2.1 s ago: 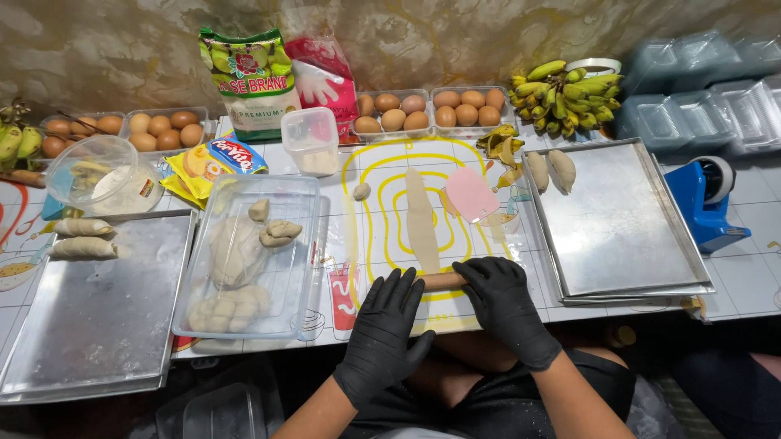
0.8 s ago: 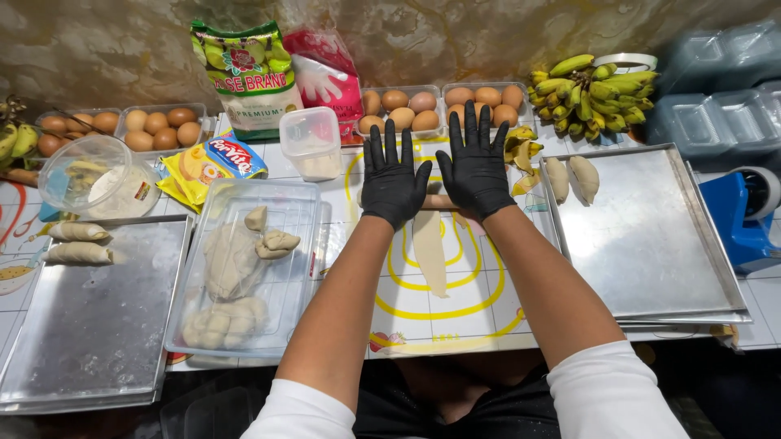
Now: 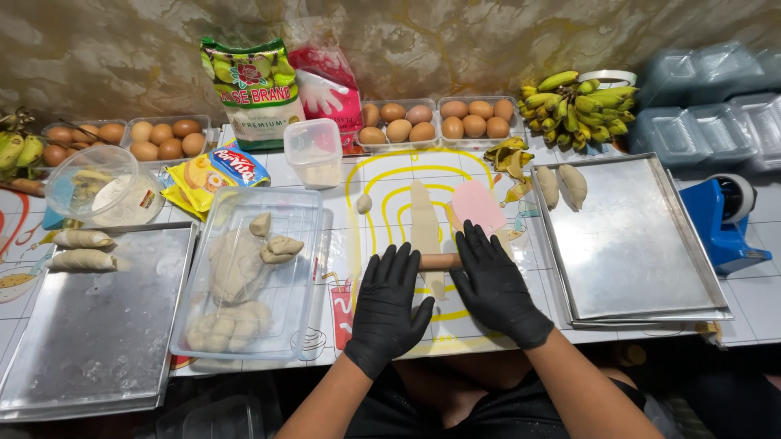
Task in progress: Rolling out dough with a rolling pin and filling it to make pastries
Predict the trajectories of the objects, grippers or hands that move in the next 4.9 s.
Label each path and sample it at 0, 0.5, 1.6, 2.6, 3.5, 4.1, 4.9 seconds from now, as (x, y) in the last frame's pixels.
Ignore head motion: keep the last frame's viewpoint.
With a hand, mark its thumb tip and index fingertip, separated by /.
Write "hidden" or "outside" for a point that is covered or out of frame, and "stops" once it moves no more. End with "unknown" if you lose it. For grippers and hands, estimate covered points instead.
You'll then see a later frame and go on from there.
wooden rolling pin: (439, 261) (452, 262) (433, 264) (440, 245) (440, 193) (439, 198) (438, 233)
pink dough scraper: (478, 205) (478, 206) (389, 190) (371, 202) stops
left hand: (431, 299)/(418, 252) (432, 296)/(420, 254) (430, 296)/(419, 256) (428, 285)/(414, 242) (427, 171)/(413, 141) (428, 186)/(409, 147) (434, 279)/(418, 225)
right hand: (453, 273)/(456, 236) (470, 232)/(503, 196) (405, 193)/(410, 170) (469, 250)/(462, 234) (447, 148)/(457, 113) (446, 160)/(456, 126) (455, 234)/(462, 204)

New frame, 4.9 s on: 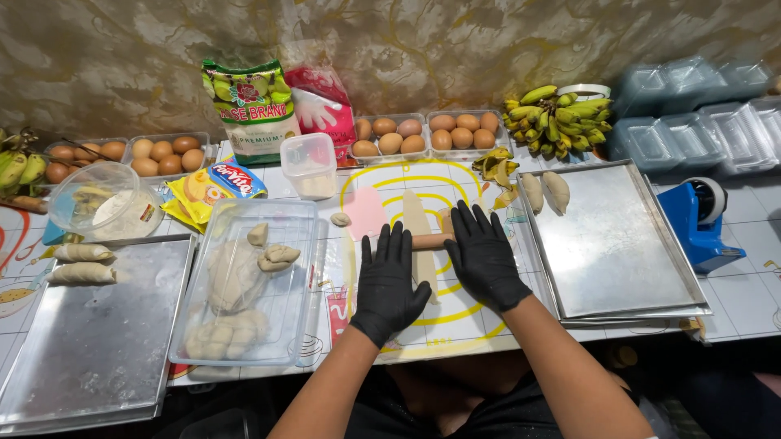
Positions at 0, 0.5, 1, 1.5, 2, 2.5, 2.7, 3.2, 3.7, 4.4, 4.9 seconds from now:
wooden rolling pin: (430, 241) (425, 237) (430, 253) (433, 259) (442, 257) (440, 274) (437, 275) (433, 294) (434, 307) (462, 201) (466, 197)
left hand: (426, 286)/(409, 235) (423, 269)/(404, 224) (421, 315)/(409, 254) (421, 327)/(411, 269) (431, 264)/(405, 222) (427, 316)/(414, 258) (428, 318)/(416, 259) (428, 361)/(422, 292) (433, 386)/(418, 317) (468, 321)/(434, 268) (464, 236)/(426, 205)
right hand: (446, 242)/(451, 214) (440, 234)/(449, 205) (453, 273)/(454, 230) (461, 298)/(455, 247) (458, 295)/(452, 245) (469, 259)/(467, 228) (447, 235)/(453, 203) (455, 272)/(459, 237) (452, 311)/(446, 294) (470, 225)/(476, 201) (472, 222)/(481, 200)

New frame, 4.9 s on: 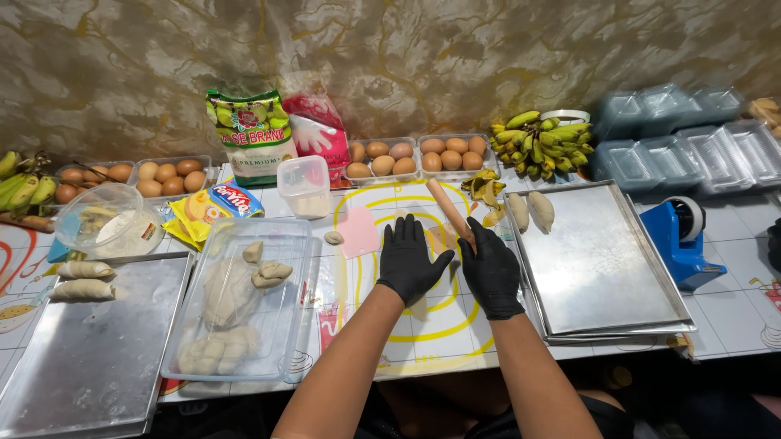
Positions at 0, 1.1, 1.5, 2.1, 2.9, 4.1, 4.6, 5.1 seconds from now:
wooden rolling pin: (455, 216) (447, 222) (418, 230) (413, 209) (410, 206) (414, 232) (422, 238) (427, 254)
pink dough scraper: (358, 232) (338, 233) stops
left hand: (453, 253)/(417, 224) (407, 251)/(375, 228) (400, 254)/(390, 221) (404, 224)/(389, 192) (408, 226)/(388, 190) (403, 266)/(390, 228) (393, 210)/(398, 183) (418, 244)/(395, 211)
right hand: (461, 240)/(470, 219) (457, 245)/(464, 224) (433, 239)/(426, 225) (424, 200)/(421, 174) (415, 198)/(421, 169) (434, 235)/(435, 206) (443, 207)/(444, 182) (442, 246)/(444, 222)

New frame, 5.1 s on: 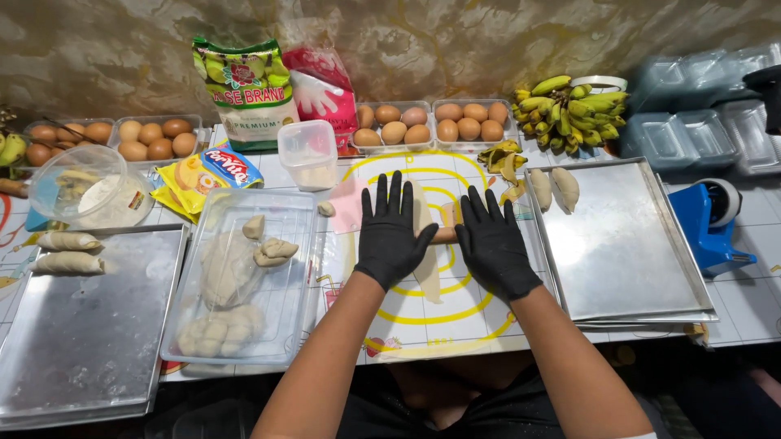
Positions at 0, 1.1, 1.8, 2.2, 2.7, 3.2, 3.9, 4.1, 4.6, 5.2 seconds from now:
wooden rolling pin: (443, 235) (440, 245) (442, 251) (446, 256) (451, 277) (432, 266) (436, 278) (438, 292) (440, 319) (434, 278)
left hand: (435, 225)/(410, 187) (451, 260)/(410, 209) (450, 286)/(414, 231) (445, 289)/(414, 234) (422, 301)/(423, 271) (398, 274)/(394, 237) (420, 235)/(390, 199) (433, 270)/(398, 224) (435, 335)/(412, 275) (420, 299)/(412, 261)
right hand: (459, 228)/(462, 201) (454, 248)/(462, 214) (459, 268)/(461, 227) (461, 269)/(459, 229) (479, 291)/(476, 256) (456, 272)/(451, 255) (444, 244)/(454, 206) (449, 268)/(455, 230) (454, 318)/(465, 277) (446, 287)/(448, 255)

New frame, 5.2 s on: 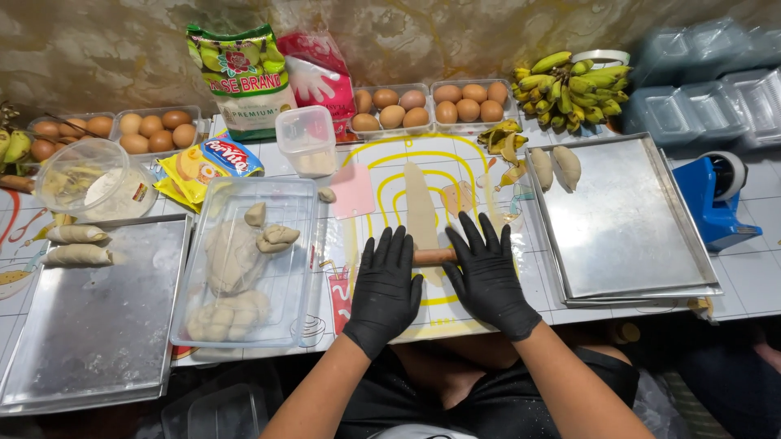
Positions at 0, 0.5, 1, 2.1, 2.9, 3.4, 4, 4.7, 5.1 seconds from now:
wooden rolling pin: (434, 256) (431, 212) (430, 201) (425, 234) (430, 218) (423, 251) (423, 256) (421, 262) (420, 222)
left hand: (421, 277)/(411, 240) (422, 182)/(395, 147) (417, 158)/(391, 122) (434, 241)/(397, 205) (430, 205)/(398, 175) (439, 285)/(411, 235) (441, 301)/(414, 247) (435, 319)/(414, 260) (431, 223)/(397, 182)
right hand: (446, 265)/(447, 232) (435, 173)/(448, 134) (430, 148)/(444, 109) (432, 224)/(449, 186) (428, 197)/(445, 162) (443, 272)/(455, 221) (441, 272)/(457, 223) (443, 295)/(459, 243) (427, 200)/(447, 171)

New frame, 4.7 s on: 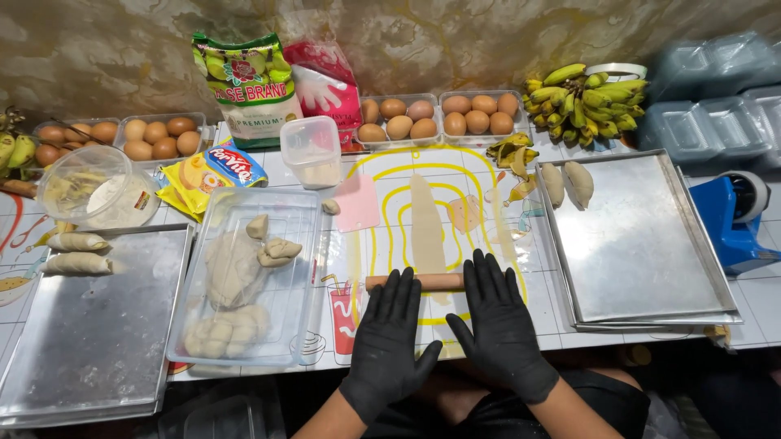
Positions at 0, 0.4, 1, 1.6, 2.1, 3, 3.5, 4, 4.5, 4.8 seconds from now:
wooden rolling pin: (427, 282) (426, 238) (433, 233) (427, 243) (426, 214) (426, 197) (426, 189) (423, 184) (421, 180) (419, 177)
left hand: (440, 342)/(419, 280) (437, 241)/(404, 197) (434, 219)/(401, 181) (437, 253)/(404, 210) (414, 174)/(395, 140) (407, 172)/(400, 122) (402, 153)/(409, 134) (405, 193)/(407, 179) (404, 177)/(401, 174) (402, 181)/(403, 165)
right hand: (449, 316)/(467, 263) (434, 217)/(456, 186) (434, 205)/(456, 171) (435, 232)/(454, 191) (432, 165)/(449, 124) (443, 149)/(438, 132) (440, 193)/(440, 180) (440, 189)/(436, 171) (439, 182)/(433, 166) (441, 178)/(434, 158)

